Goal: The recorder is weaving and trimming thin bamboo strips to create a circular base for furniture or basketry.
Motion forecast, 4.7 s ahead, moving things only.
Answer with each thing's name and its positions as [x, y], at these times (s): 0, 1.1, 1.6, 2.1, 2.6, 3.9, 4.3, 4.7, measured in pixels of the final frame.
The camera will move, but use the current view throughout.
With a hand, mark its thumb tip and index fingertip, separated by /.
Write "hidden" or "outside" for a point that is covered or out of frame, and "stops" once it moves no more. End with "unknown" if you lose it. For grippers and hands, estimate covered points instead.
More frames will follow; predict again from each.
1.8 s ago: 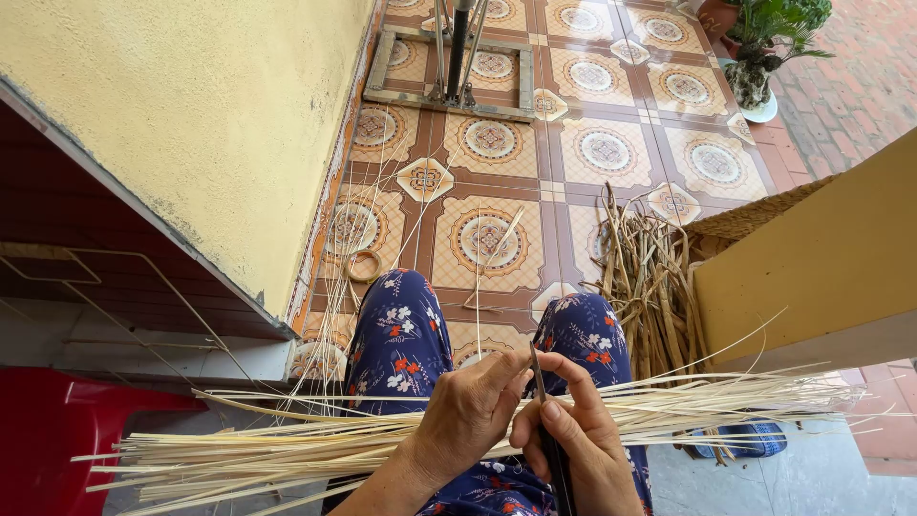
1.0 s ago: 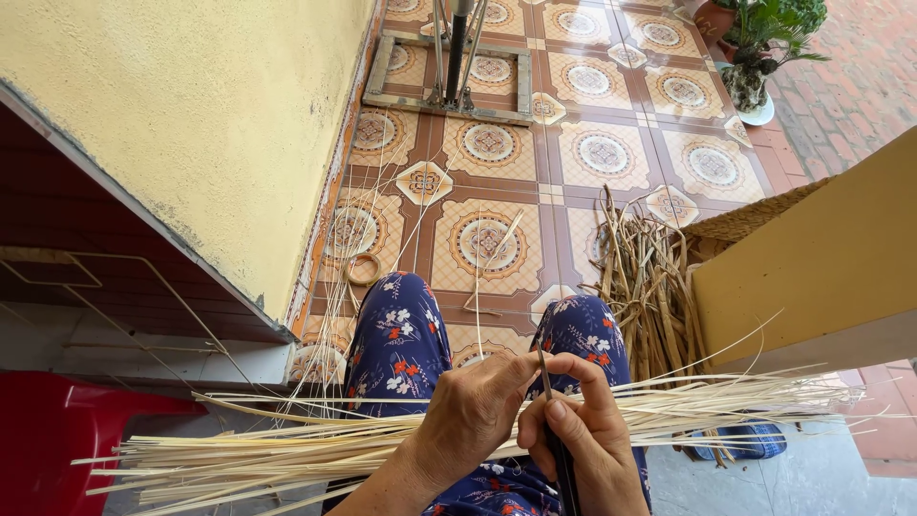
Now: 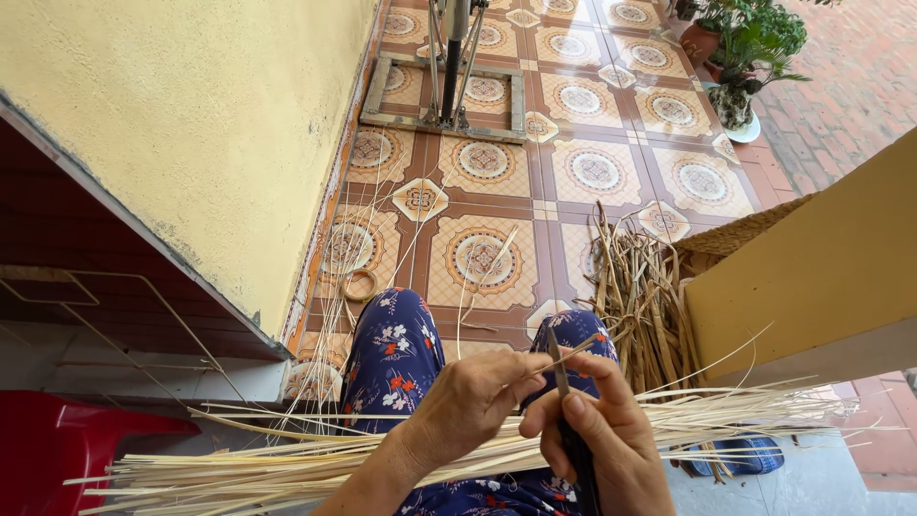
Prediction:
black-handled knife: [572, 427] [561, 415] [553, 415] [548, 412] [557, 406] [550, 404] [548, 403] [544, 411]
thin bamboo strip: [552, 365] [537, 354] [542, 347] [535, 346] [550, 335] [544, 320] [557, 312] [545, 291]
left hand: [540, 386]/[549, 358] [515, 380]/[526, 367] [514, 374]/[522, 366] [516, 373]/[527, 363] [510, 382]/[518, 376] [507, 369]/[516, 358] [513, 367]/[517, 358] [511, 360]/[509, 350]
right hand: [580, 395]/[564, 354] [555, 370]/[537, 356] [540, 365]/[527, 359] [533, 365]/[523, 365] [544, 356]/[534, 358] [534, 354]/[525, 358] [535, 356]/[518, 347] [532, 364]/[517, 348]

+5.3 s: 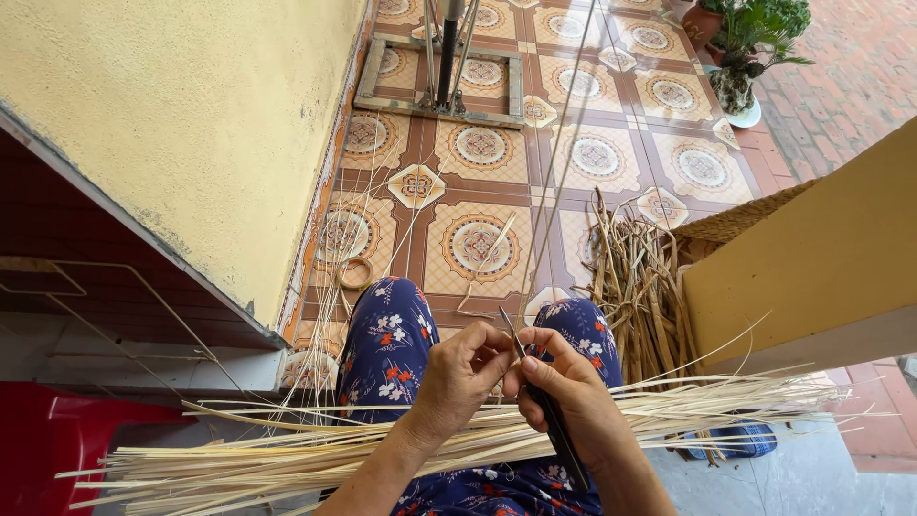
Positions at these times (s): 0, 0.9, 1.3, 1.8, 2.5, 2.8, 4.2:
black-handled knife: [543, 403] [547, 405] [541, 404] [542, 408] [540, 414] [526, 430] [560, 418]
thin bamboo strip: [534, 280] [542, 286] [539, 282] [549, 286] [541, 281] [512, 276] [479, 236]
left hand: [512, 352]/[505, 348] [515, 363]/[509, 360] [510, 363]/[503, 361] [510, 363]/[507, 356] [524, 340]/[514, 337] [513, 297]/[508, 302] [479, 271]/[475, 267]
right hand: [530, 358]/[516, 339] [534, 357]/[521, 345] [529, 356]/[514, 343] [529, 361]/[515, 352] [526, 362]/[512, 356] [510, 380]/[499, 377] [518, 371]/[508, 350]

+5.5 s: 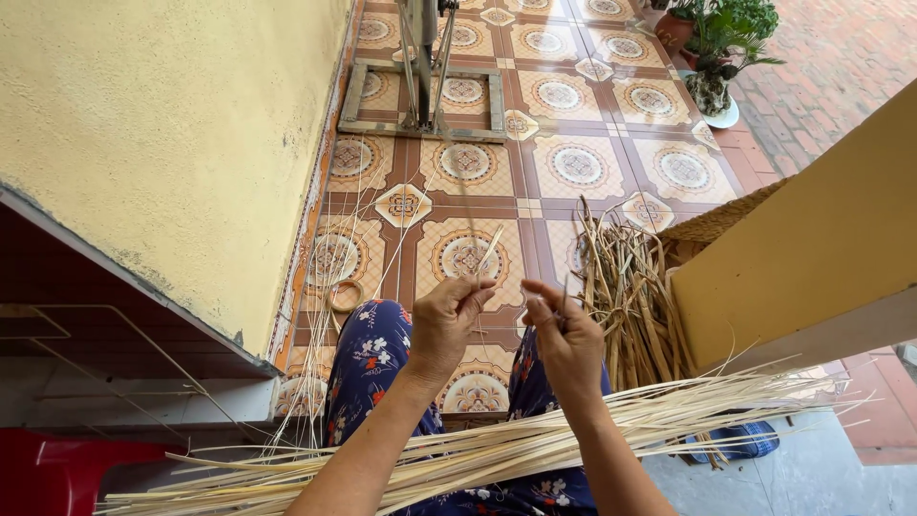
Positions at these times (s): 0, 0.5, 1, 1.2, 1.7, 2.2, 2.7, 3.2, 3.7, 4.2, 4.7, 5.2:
black-handled knife: [562, 315] [574, 262] [549, 297] [540, 310] [521, 361] [535, 353] [533, 416] [538, 411] [546, 402] [540, 429] [534, 433] [531, 431]
thin bamboo strip: [476, 277] [559, 305] [530, 367] [508, 359] [492, 360] [492, 340] [491, 343] [505, 353] [512, 332] [509, 351] [501, 358] [499, 357]
left hand: [489, 292]/[491, 281] [538, 311]/[520, 250] [532, 369]/[534, 355] [510, 375]/[515, 359] [502, 401]/[507, 387] [492, 355]/[492, 329] [499, 358]/[497, 325] [500, 369]/[502, 356] [541, 443]/[545, 426] [508, 369]/[507, 349] stops
right hand: [533, 304]/[527, 287] [544, 273]/[538, 263] [519, 293]/[512, 274] [514, 302]/[499, 305] [492, 344]/[490, 335] [539, 314]/[507, 314] [528, 372]/[511, 331] [531, 359]/[507, 342] [526, 359]/[521, 332] [538, 384]/[523, 338] [526, 387]/[512, 354] [523, 382]/[509, 351]

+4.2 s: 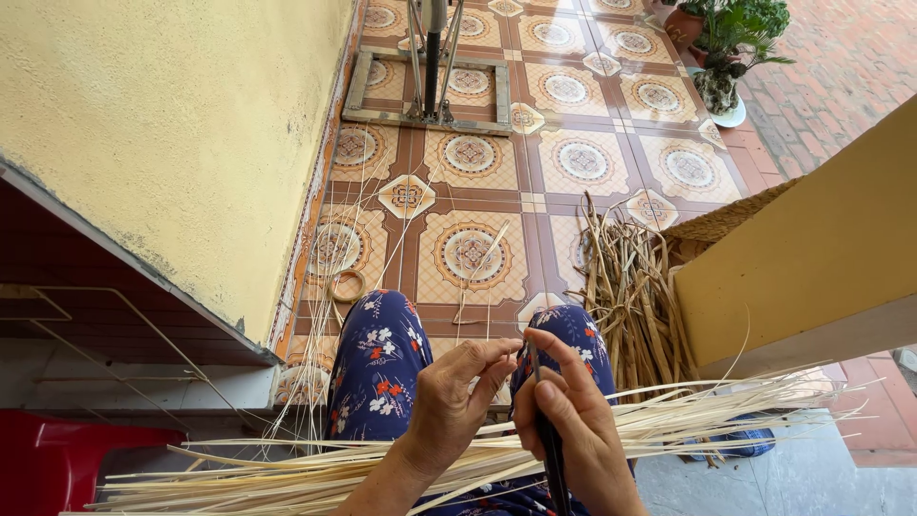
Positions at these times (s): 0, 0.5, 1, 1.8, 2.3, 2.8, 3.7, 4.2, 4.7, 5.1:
black-handled knife: [546, 427] [539, 430] [537, 429] [549, 419] [547, 383] [561, 369] [521, 344] [533, 311] [555, 401] [624, 322]
thin bamboo strip: [519, 348] [507, 358] [503, 357] [505, 331] [525, 378] [537, 346] [497, 301] [480, 314] stops
thin bamboo strip: hidden hidden hidden hidden hidden hidden [540, 420] [530, 406] [512, 359] [537, 323]
left hand: [515, 366]/[515, 345] [514, 367]/[514, 348] [512, 364]/[511, 342] [541, 414]/[548, 408] [550, 479]/[556, 471] [501, 415]/[491, 410] [501, 432]/[497, 432] [500, 423]/[498, 423] [495, 371]/[499, 369] [460, 392]/[472, 392]
right hand: [546, 382]/[530, 334] [533, 384]/[519, 350] [529, 379]/[516, 347] [547, 355]/[510, 358] [528, 342]/[519, 342] [540, 319]/[533, 309] [495, 296]/[502, 281] [520, 271]/[511, 265] [529, 350]/[518, 349] [638, 256]/[623, 251]

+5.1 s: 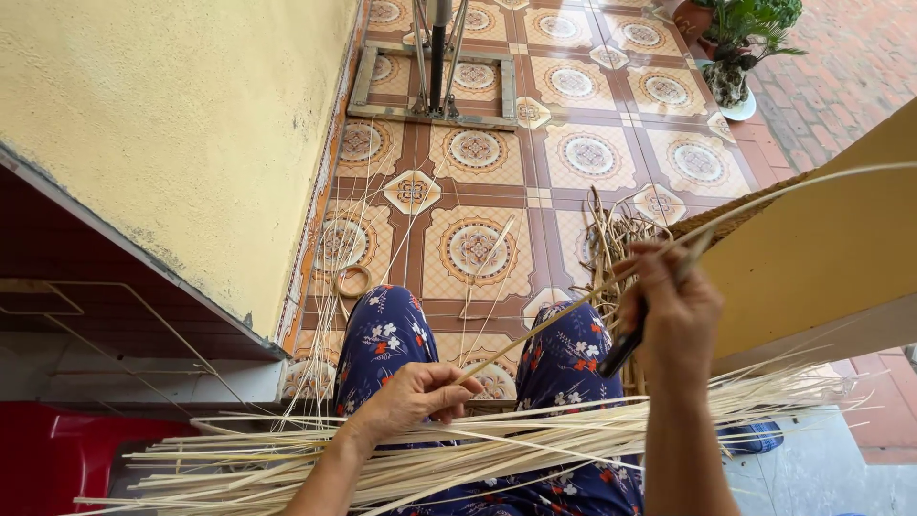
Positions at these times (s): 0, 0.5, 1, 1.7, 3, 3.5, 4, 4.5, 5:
black-handled knife: [633, 324] [565, 363] [520, 391] [525, 401] [587, 402] [577, 371] [568, 347] [585, 388] [600, 427]
thin bamboo strip: [545, 324] [473, 233] [444, 283] [472, 357] [514, 319] [519, 331] [501, 322] [493, 343] [489, 329]
left hand: [467, 393]/[479, 393] [434, 315]/[452, 313] [436, 237]/[443, 220] [466, 347]/[480, 327] [525, 357]/[531, 312] [525, 363]/[536, 312] [518, 352]/[519, 321] [510, 365]/[510, 353] [508, 347]/[509, 334]
right hand: [648, 256]/[632, 251] [541, 295]/[522, 300] [488, 344]/[469, 347] [481, 359]/[484, 383] [605, 353]/[588, 307] [591, 346]/[588, 309] [604, 312]/[603, 289] [598, 341]/[596, 314] [534, 437]/[530, 411]

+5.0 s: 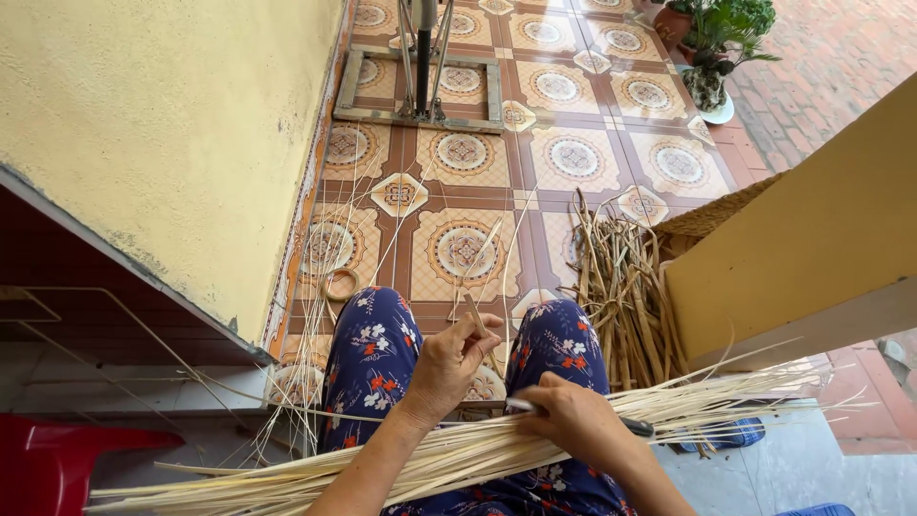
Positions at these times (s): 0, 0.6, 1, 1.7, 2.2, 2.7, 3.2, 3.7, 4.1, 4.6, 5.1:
black-handled knife: [587, 417] [566, 405] [546, 394] [542, 397] [542, 394] [543, 391] [544, 391] [540, 390] [540, 389] [549, 378] [544, 367]
thin bamboo strip: [477, 322] [489, 320] [510, 325] [510, 326] [511, 319] [509, 313] [513, 306] [514, 307] [511, 300] stops
bundle of pale bamboo strips: [473, 451] [480, 485] stops
left hand: [496, 340]/[497, 327] [505, 340]/[501, 316] [506, 354]/[512, 311] [510, 340]/[516, 304] [506, 337]/[514, 301] [503, 334]/[517, 296] [505, 328]/[513, 302] [506, 320]/[503, 323] [505, 330]/[511, 323] [504, 340]/[510, 331] [505, 330]/[512, 317]
right hand: [523, 429]/[519, 404] [584, 343]/[565, 306] [540, 341]/[525, 308] [538, 339]/[522, 315] [536, 334]/[521, 314] [537, 327]/[521, 309] [535, 329]/[521, 312] [529, 329]/[516, 314] [524, 323]/[510, 313] [530, 312]/[514, 307] [526, 306]/[511, 305]

